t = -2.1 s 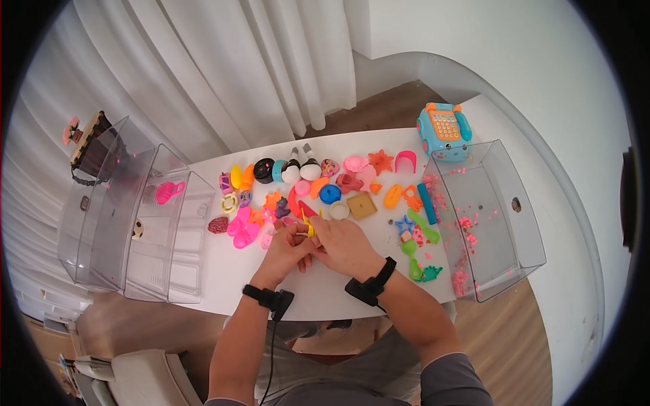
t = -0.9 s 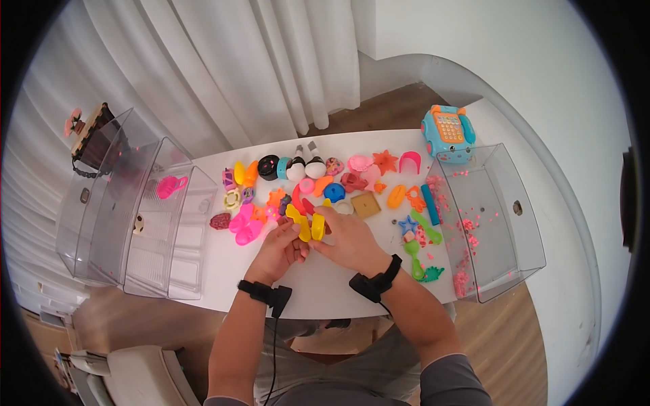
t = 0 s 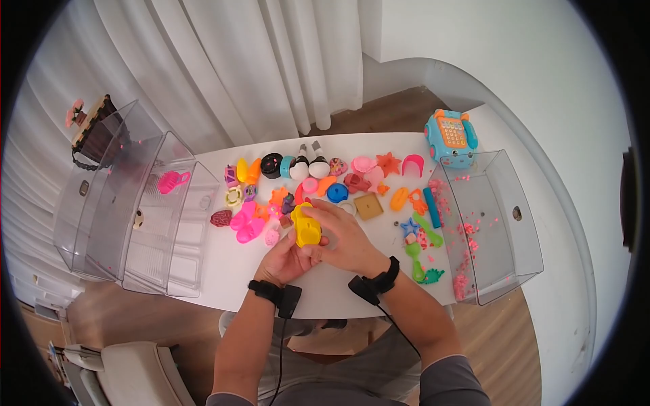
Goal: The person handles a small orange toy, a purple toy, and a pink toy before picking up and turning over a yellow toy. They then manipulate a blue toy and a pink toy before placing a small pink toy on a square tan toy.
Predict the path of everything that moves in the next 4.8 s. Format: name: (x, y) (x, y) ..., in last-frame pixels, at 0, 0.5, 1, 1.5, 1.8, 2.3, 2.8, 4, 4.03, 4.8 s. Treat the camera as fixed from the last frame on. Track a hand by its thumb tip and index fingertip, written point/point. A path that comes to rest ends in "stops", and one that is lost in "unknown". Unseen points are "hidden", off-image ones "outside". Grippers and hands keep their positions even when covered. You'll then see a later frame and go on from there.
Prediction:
yellow hinged plastic mold: (307, 225) (307, 227) (308, 222) (314, 223) (314, 222) (312, 223) (321, 226) (319, 221) (319, 221) (335, 209)
left hand: (287, 227)/(313, 220) (293, 229)/(314, 220) (297, 229)/(312, 214) (311, 232)/(321, 219) (314, 232)/(322, 220) (314, 228)/(320, 220) (320, 225)/(327, 225) (325, 230)/(325, 223) (325, 230)/(324, 222) (336, 224)/(338, 211)
right hand: (309, 249)/(307, 210) (310, 252)/(306, 210) (314, 245)/(312, 208) (327, 240)/(319, 207) (322, 243)/(314, 204) (321, 242)/(313, 208) (323, 247)/(321, 212) (327, 240)/(323, 212) (327, 240)/(322, 211) (344, 206)/(349, 187)

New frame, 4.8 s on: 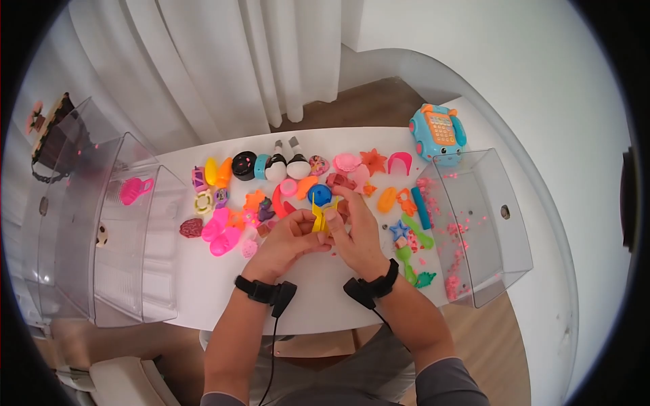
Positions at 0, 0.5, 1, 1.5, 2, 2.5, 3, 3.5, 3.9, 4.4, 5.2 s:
left hand: (324, 233)/(324, 217) (299, 224)/(325, 219) (310, 241)/(330, 232) (314, 230)/(326, 217) (320, 233)/(325, 216) (318, 228)/(321, 216) (324, 234)/(320, 220) (319, 227)/(319, 219) (320, 227)/(318, 222) (302, 211)/(319, 218) (298, 215)/(325, 217)
right hand: (333, 214)/(337, 191) (351, 209)/(348, 189) (329, 215)/(326, 198) (326, 215)/(332, 212) (327, 221)/(326, 222) (315, 236)/(310, 200) (321, 233)/(316, 204) (310, 242)/(309, 211) (310, 243)/(309, 210) (307, 241)/(317, 204) (306, 245)/(319, 203)

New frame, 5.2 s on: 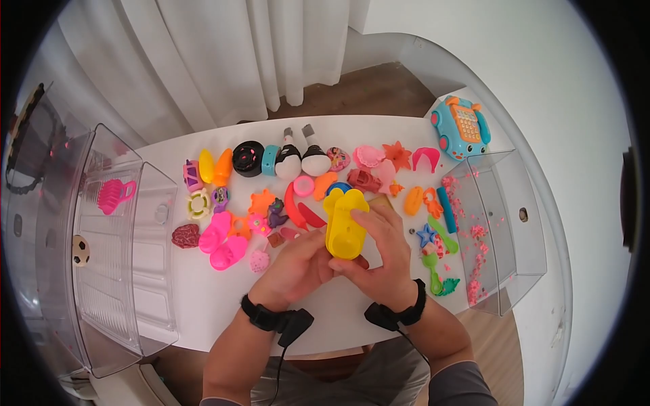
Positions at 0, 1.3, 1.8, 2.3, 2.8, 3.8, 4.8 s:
left hand: (324, 225)/(356, 226) (316, 219)/(349, 213) (332, 226)/(338, 216) (342, 238)/(343, 223) (344, 242)/(338, 225) (315, 229)/(319, 247) (264, 363)/(256, 346)
right hand: (334, 261)/(355, 214) (338, 254)/(360, 204) (345, 246)/(356, 202) (335, 258)/(339, 215) (336, 258)/(333, 218) (355, 240)/(356, 219) (356, 245)/(349, 228)

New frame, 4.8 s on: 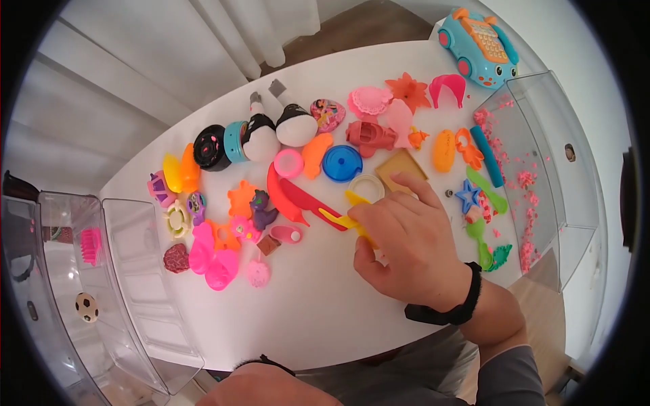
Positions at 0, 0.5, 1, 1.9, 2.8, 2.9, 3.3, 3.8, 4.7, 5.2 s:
yellow hinged plastic mold: (349, 217) (350, 217) (352, 217) (319, 239) (327, 222) (324, 220) (327, 237) (326, 248) (330, 238) (333, 233)
left hand: outside outside outside (344, 260)/(344, 233) (279, 236)/(329, 231) (272, 233)/(323, 225) (315, 255)/(328, 231) (321, 259)/(323, 247) (341, 268)/(325, 236) (330, 258)/(323, 236)
right hand: (374, 235)/(359, 217) (372, 234)/(361, 217) (370, 234)/(359, 216) (339, 281)/(331, 224) (342, 273)/(352, 218) (344, 270)/(356, 213) (337, 279)/(332, 226) (333, 289)/(324, 235) (341, 273)/(322, 234) (335, 277)/(318, 235)

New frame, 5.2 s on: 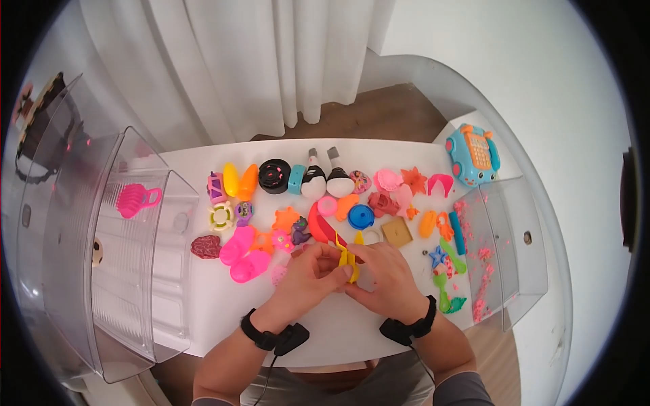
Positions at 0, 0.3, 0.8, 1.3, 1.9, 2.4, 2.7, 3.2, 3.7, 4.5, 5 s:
dusty pink toy airplane: (383, 203) (383, 203) (383, 203) (383, 203) (383, 203) (383, 203) (384, 207) (386, 213) (389, 208) (327, 256) (327, 252)
left hand: (349, 269)/(343, 257) (334, 260)/(338, 255) (335, 264)/(334, 257) (326, 256)/(325, 246) (316, 249)/(320, 245) (312, 247)/(316, 244) (311, 246)/(314, 243) (303, 240)/(308, 240) (307, 242)/(313, 240) (307, 236)/(340, 247) (326, 249)/(334, 249)
right hand: (346, 285)/(349, 250) (351, 278)/(359, 242) (368, 261)/(367, 240) (409, 233)/(409, 219) (393, 232)/(396, 216) (381, 235)/(384, 218) (371, 228)/(374, 209) (403, 225)/(400, 210) (392, 222)/(397, 215) (361, 271)/(363, 239) (350, 266)/(353, 246)

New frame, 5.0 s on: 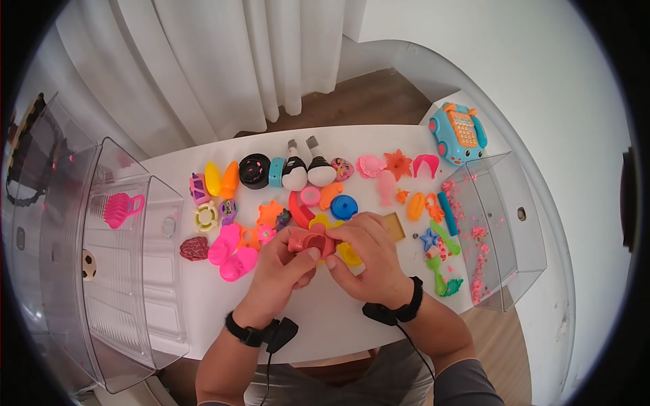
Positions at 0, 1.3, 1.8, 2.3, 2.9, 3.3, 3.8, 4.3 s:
right hand: (335, 256)/(335, 235) (347, 254)/(340, 240) (353, 252)/(336, 244) (355, 251)/(332, 231) (344, 255)/(329, 237) (347, 252)/(335, 233) (350, 251)/(336, 236) (355, 247)/(340, 236)

